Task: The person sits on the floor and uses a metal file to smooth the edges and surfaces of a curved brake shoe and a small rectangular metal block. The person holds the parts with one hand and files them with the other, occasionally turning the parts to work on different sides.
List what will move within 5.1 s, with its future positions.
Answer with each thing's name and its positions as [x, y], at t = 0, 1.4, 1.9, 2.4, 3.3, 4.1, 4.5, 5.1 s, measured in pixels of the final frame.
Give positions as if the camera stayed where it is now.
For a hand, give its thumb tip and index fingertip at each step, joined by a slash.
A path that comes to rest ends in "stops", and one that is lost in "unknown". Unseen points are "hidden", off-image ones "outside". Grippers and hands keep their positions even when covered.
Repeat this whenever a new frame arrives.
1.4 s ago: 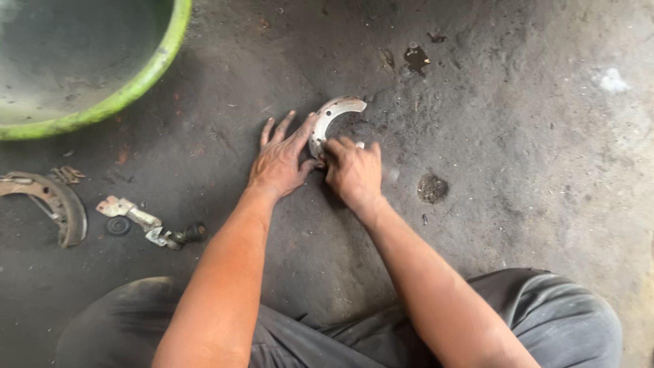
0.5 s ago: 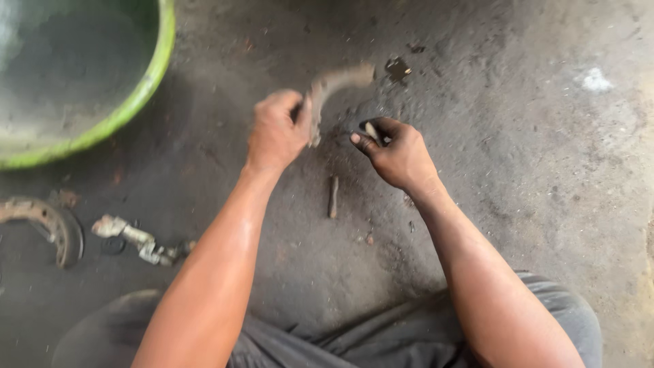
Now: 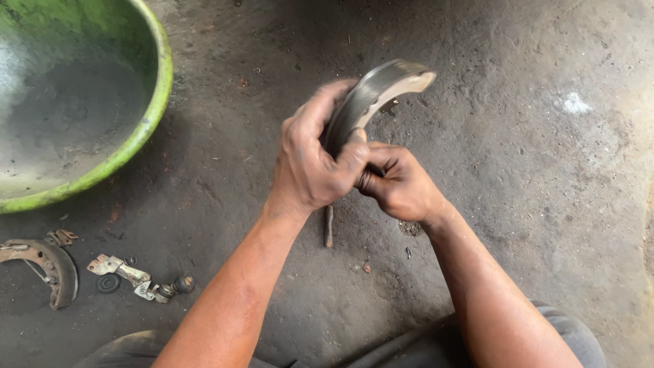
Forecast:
curved metal brake shoe: [366, 97] [291, 61] [329, 86] [336, 115] [320, 97] [321, 97] [330, 104] [324, 97]
flat metal file blade: hidden [402, 175] [334, 148] [360, 146] [407, 142] [383, 177] [382, 178] [388, 193]
left hand: [360, 135]/[349, 93] [284, 77]/[288, 40] [316, 88]/[329, 68] [325, 103]/[337, 111] [295, 84]/[329, 77] [297, 84]/[329, 79] [310, 89]/[340, 87] [302, 93]/[329, 81]
right hand: [348, 181]/[342, 175] [396, 132]/[390, 127] [346, 160]/[341, 136] [331, 162]/[326, 144] [364, 143]/[347, 155] [330, 158]/[340, 151] [334, 162]/[341, 154] [341, 158]/[355, 158]

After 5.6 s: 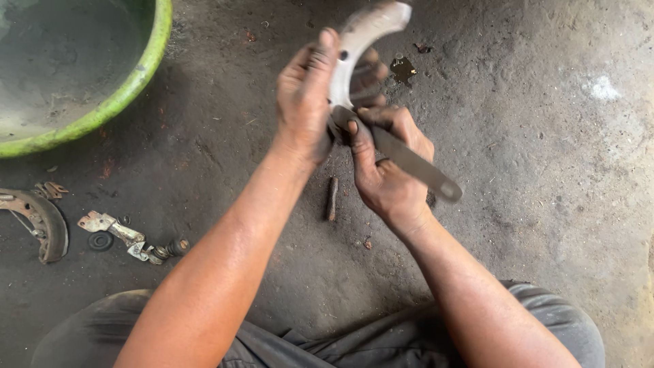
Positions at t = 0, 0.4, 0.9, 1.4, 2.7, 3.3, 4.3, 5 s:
curved metal brake shoe: [346, 55] [283, 36] [305, 28] [323, 38] [332, 49] [346, 53] [346, 60] [323, 53]
flat metal file blade: [399, 153] [386, 180] [425, 201] stops
short rusty metal rod: [332, 198] [332, 198] [358, 123] [340, 128] [352, 140] hidden hidden hidden
left hand: [324, 41]/[356, 40] [261, 4]/[286, 4] [285, 13]/[314, 10] [306, 24]/[327, 21] [331, 40]/[346, 31] [332, 40]/[355, 37] [319, 46]/[344, 42] [320, 49]/[344, 50]
right hand: [352, 120]/[367, 120] [376, 195]/[374, 168] [358, 137]/[352, 121] [337, 138]/[339, 125] [344, 135]/[339, 126] [351, 133]/[348, 127] [345, 139]/[341, 126] [341, 137]/[336, 126]

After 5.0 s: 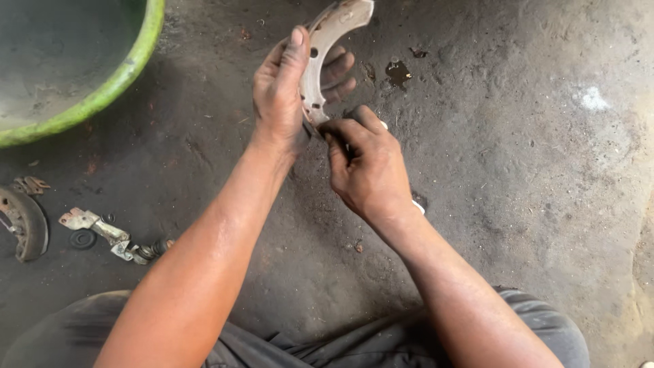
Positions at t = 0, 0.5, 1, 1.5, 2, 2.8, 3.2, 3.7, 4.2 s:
curved metal brake shoe: [317, 53] [325, 60] [353, 75] [336, 73] [368, 77] [321, 53] [273, 25] [276, 27] [311, 48]
left hand: [314, 49]/[338, 51] [309, 52]/[336, 48] [323, 56]/[346, 56] [331, 68]/[349, 57] [336, 73]/[355, 53] [315, 44]/[334, 30] [246, 4]/outside [241, 6]/outside [265, 25]/[326, 24]
right hand: [333, 138]/[329, 128] [330, 140]/[324, 126] [338, 130]/[335, 119] [346, 136]/[344, 132] [357, 115]/[356, 109] [339, 130]/[335, 123] [373, 141]/[356, 132] [320, 146]/[308, 120] [314, 150]/[309, 128]

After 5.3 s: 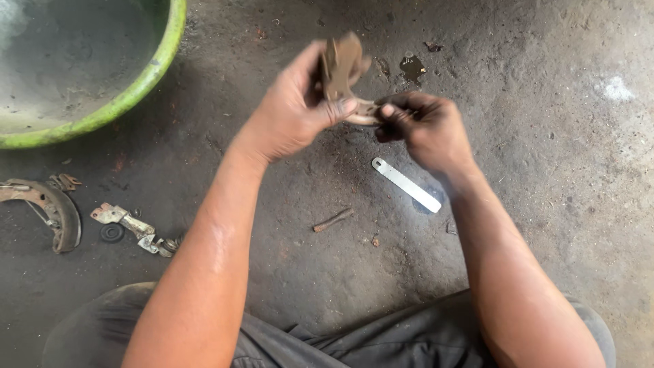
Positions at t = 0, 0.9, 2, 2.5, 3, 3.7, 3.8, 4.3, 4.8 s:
curved metal brake shoe: [339, 82] [323, 166] [330, 166] stops
flat metal file blade: [407, 185] [388, 126] [362, 119] [359, 125] [363, 120] [358, 123] stops
left hand: [349, 104]/[348, 53] [325, 178]/[321, 166] [337, 171]/[322, 170] stops
right hand: [388, 113]/[383, 106] [368, 144]/[383, 124] [353, 149]/[358, 141] [353, 151]/[356, 144] [355, 148]/[362, 141] [353, 152]/[358, 145] stops

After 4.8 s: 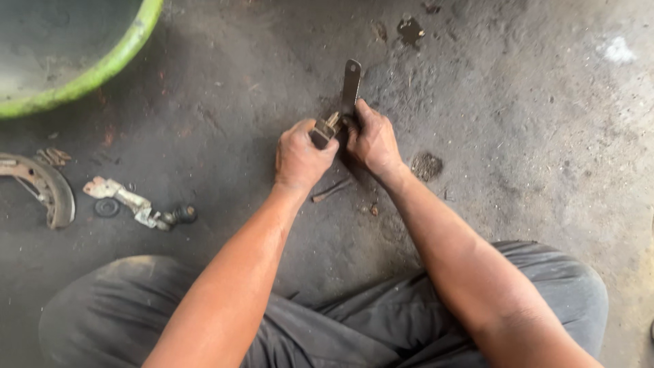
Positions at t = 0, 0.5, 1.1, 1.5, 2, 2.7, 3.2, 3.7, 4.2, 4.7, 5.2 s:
flat metal file blade: [349, 90] [353, 85] [355, 84] [345, 86] [368, 88] [358, 85] [357, 87] [359, 91] [357, 88] [353, 90] [367, 87]
right hand: [349, 126]/[351, 117] [350, 121]/[354, 112] [347, 119]/[351, 105] [352, 119]/[357, 104] [350, 121]/[354, 109] [349, 119]/[351, 108] [345, 122]/[349, 114] [347, 127]/[350, 114] [350, 118]/[352, 108] [348, 119]/[345, 109] [349, 120]/[350, 113]

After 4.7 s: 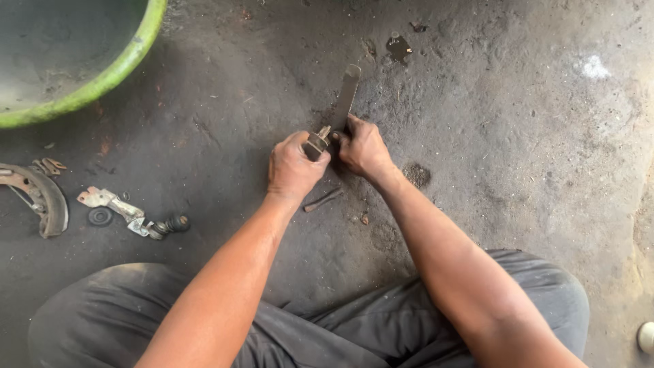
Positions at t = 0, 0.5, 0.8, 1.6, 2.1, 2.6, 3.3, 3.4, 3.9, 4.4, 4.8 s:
curved metal brake shoe: [316, 144] [318, 144] [317, 143] [316, 141] [321, 143] [314, 142] [317, 137] [315, 142] [332, 101] [332, 94] [334, 93]
flat metal file blade: [345, 99] [359, 96] [350, 95] [350, 95] [352, 99] [349, 101] [352, 92] [375, 88] [646, 35] hidden hidden
left hand: [324, 144]/[311, 147] [323, 148]/[309, 150] [325, 146]/[312, 145] [324, 149]/[311, 151] [326, 147]/[316, 145] [325, 146]/[313, 145] [323, 147]/[313, 145] [321, 139]/[309, 140] [340, 102]/[328, 92] [338, 95]/[327, 88] [340, 96]/[330, 89]
right hand: [340, 127]/[338, 118] [342, 128]/[343, 122] [339, 129]/[340, 121] [339, 136]/[337, 125] [344, 131]/[345, 121] [341, 126]/[340, 115] [344, 129]/[345, 121] [358, 106]/[359, 96] [575, 67]/[559, 41] [589, 83]/[544, 60] [616, 89]/[551, 64]

